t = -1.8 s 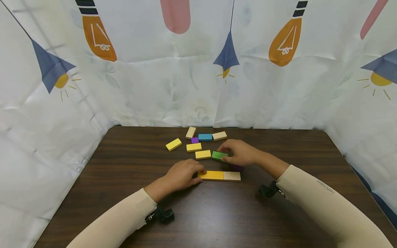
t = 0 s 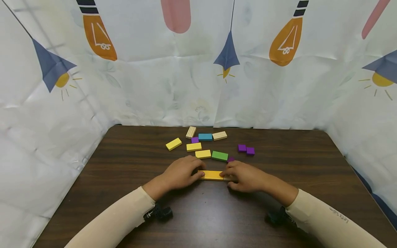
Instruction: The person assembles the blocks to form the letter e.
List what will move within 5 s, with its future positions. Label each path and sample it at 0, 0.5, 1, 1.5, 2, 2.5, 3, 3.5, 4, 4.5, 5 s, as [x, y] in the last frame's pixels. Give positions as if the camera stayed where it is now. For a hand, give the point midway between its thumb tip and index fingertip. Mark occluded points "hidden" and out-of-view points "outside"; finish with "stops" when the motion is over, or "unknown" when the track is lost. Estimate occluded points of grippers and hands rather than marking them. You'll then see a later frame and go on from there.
yellow rectangular block: [174, 144] [174, 144] [174, 144] [174, 144] [174, 144] [175, 144] [175, 144] [177, 145] [185, 154] [187, 160] [188, 162]
left hand: [198, 173] [192, 159] [193, 158] [191, 157] [175, 147] [169, 146] [167, 146] [169, 148] [177, 157] [180, 163] [182, 167]

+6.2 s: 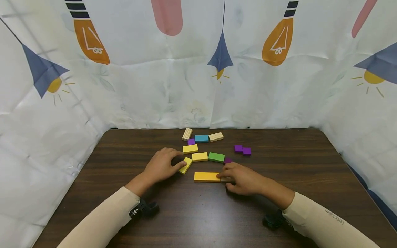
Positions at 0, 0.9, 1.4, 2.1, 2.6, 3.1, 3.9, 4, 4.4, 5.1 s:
yellow rectangular block: [190, 149] [190, 148] [189, 149] [180, 150] [178, 152] [178, 152] [177, 155] [176, 156] [172, 162] [174, 176]
left hand: [178, 161] [179, 150] [179, 151] [169, 153] [167, 154] [169, 153] [171, 158] [170, 159] [166, 165] [168, 181]

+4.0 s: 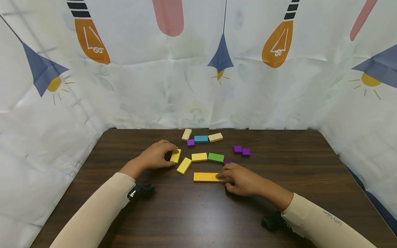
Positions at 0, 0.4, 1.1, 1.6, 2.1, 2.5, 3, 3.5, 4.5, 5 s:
yellow rectangular block: [176, 156] [172, 162] [174, 177] [177, 184] stops
left hand: [170, 159] [166, 166] [167, 181] [170, 189] [171, 190] [172, 189] [172, 187] [173, 185] [177, 179] [172, 187]

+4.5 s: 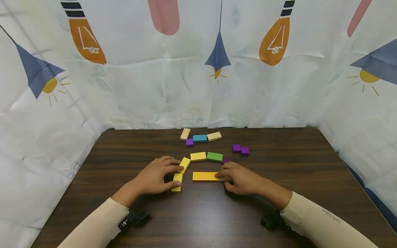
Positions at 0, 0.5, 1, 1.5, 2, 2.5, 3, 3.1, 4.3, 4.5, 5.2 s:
small purple cube: [189, 142] [189, 142] [189, 142] [189, 142] [189, 142] [189, 143] [189, 142] [189, 142] [186, 151] [187, 154] [188, 165]
left hand: [175, 179] [170, 187] [172, 184] [175, 156] [179, 146] [183, 145] [184, 145] [184, 145] [180, 153] [181, 157] [182, 168]

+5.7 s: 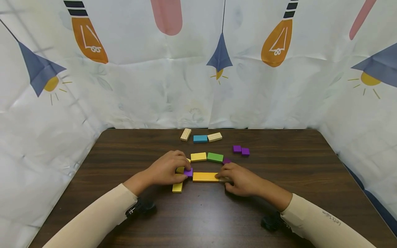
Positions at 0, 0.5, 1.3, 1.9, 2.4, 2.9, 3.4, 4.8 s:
left hand: [182, 175] [182, 178] [183, 180] [183, 171] [181, 154] [179, 144] [179, 139] [176, 143]

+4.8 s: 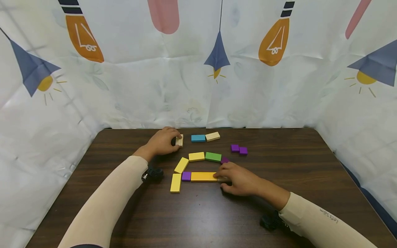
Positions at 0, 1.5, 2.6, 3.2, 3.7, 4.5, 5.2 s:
striped natural wood block: [179, 141] [179, 162] [180, 183] [180, 194] [179, 201] stops
left hand: [174, 143] [172, 167] [174, 191] [174, 202] [173, 209] [172, 213] [173, 209]

